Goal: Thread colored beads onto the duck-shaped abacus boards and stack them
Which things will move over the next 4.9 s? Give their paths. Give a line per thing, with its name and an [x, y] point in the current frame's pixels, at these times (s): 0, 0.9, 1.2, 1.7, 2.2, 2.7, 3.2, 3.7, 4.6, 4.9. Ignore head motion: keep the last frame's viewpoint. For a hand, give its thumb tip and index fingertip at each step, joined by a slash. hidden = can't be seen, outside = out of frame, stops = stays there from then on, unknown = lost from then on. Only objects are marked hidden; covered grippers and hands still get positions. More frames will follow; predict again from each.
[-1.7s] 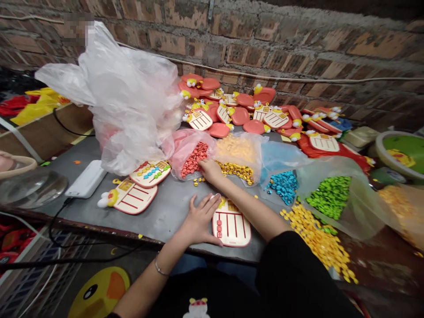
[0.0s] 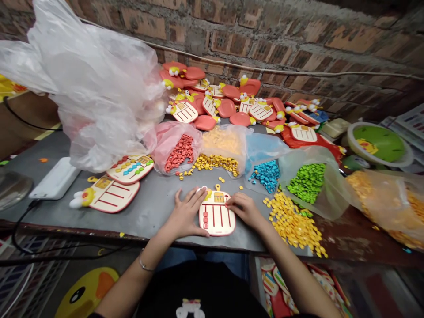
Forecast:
yellow bead: hidden hidden [221, 184] [219, 197] [217, 212] [214, 228] stops
right hand: [227, 203]/[225, 204] [188, 173]/[185, 174] [221, 185]/[220, 186] [229, 200]/[226, 203] [217, 208]/[214, 215] [185, 180]/[181, 177] [214, 178]/[212, 178] [228, 197]/[226, 200] [222, 182]/[219, 179] [222, 182]/[219, 183]

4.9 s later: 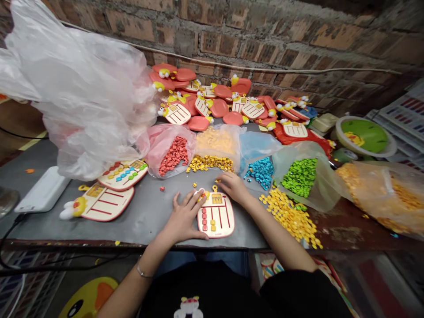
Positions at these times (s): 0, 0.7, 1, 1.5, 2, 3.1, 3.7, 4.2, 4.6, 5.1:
right hand: [218, 183]/[216, 183] [216, 208]/[213, 211] [212, 200]/[206, 204] [204, 184]/[203, 188] [225, 199]/[224, 202] [249, 181]/[245, 180] [226, 197]/[224, 201] [228, 206]/[222, 206] [230, 219]/[225, 212] [246, 178]/[242, 178]

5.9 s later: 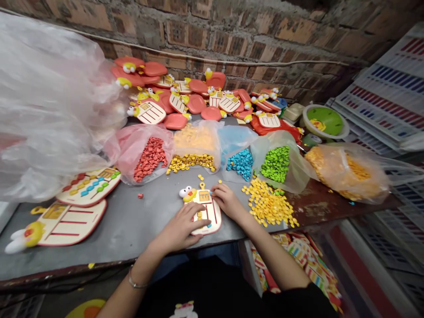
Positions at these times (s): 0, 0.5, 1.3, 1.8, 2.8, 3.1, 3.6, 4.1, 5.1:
left hand: [200, 233]/[211, 224] [198, 233]/[209, 213] [196, 233]/[208, 218] [198, 234]/[208, 214] stops
right hand: [212, 195]/[211, 199] [207, 206]/[207, 204] [231, 180]/[228, 177] [213, 198]/[209, 201] [231, 168]/[228, 171] [222, 189]/[219, 190] [211, 204]/[207, 202] [261, 180]/[257, 178] [214, 195]/[210, 197]

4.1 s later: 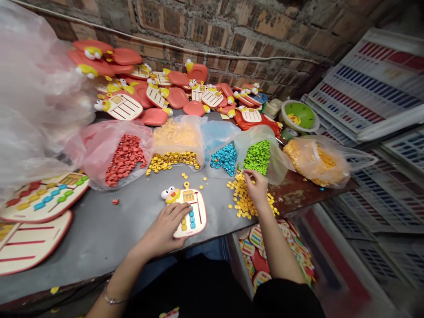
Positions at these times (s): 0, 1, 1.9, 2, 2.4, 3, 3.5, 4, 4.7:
right hand: [244, 175]/[241, 173] [198, 194]/[195, 196] [196, 192]/[194, 193] [195, 194]/[194, 195] [256, 186]/[252, 185] [210, 192]/[206, 192] [237, 190]/[234, 192] [262, 182]/[260, 181] [196, 195]/[195, 199]

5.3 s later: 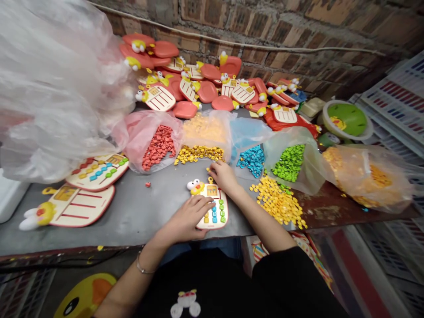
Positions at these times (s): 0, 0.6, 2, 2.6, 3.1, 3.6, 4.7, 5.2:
duck-shaped abacus board: [211, 207] [211, 207] [211, 207] [229, 233] hidden hidden hidden hidden
duck-shaped abacus board: [185, 110] [185, 110] [185, 110] [185, 110] [185, 110] [185, 110] [227, 135] [205, 198]
left hand: [205, 228]/[217, 206] [206, 229]/[218, 205] [204, 228]/[217, 206] [205, 221]/[203, 193] [198, 209]/[207, 194] [199, 210]/[208, 201] [194, 205]/[199, 192] [204, 217]/[197, 190]
right hand: [210, 171]/[210, 172] [215, 175]/[214, 178] [221, 189]/[217, 187] [247, 221]/[250, 218] unknown

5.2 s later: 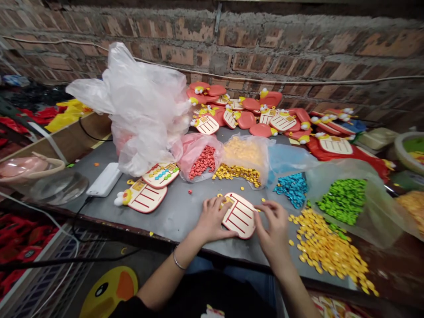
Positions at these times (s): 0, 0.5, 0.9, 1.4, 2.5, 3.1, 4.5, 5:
duck-shaped abacus board: [238, 216] [239, 221] [247, 218] [247, 219] [244, 220] stops
red bead: [190, 192] [222, 194] [250, 196] [254, 205] [232, 229] stops
left hand: [237, 233]/[232, 205] [214, 208]/[222, 203] [239, 235]/[234, 205] [239, 241]/[236, 202] [235, 241]/[240, 201] [235, 238]/[239, 199] [234, 236]/[237, 196] [233, 236]/[236, 197]
right hand: [254, 213]/[252, 208] [191, 184]/[189, 185] [252, 194]/[252, 195] [256, 205]/[255, 212] [208, 169]/[206, 171] [261, 204]/[258, 204] [249, 210]/[248, 205] [230, 208]/[228, 207]

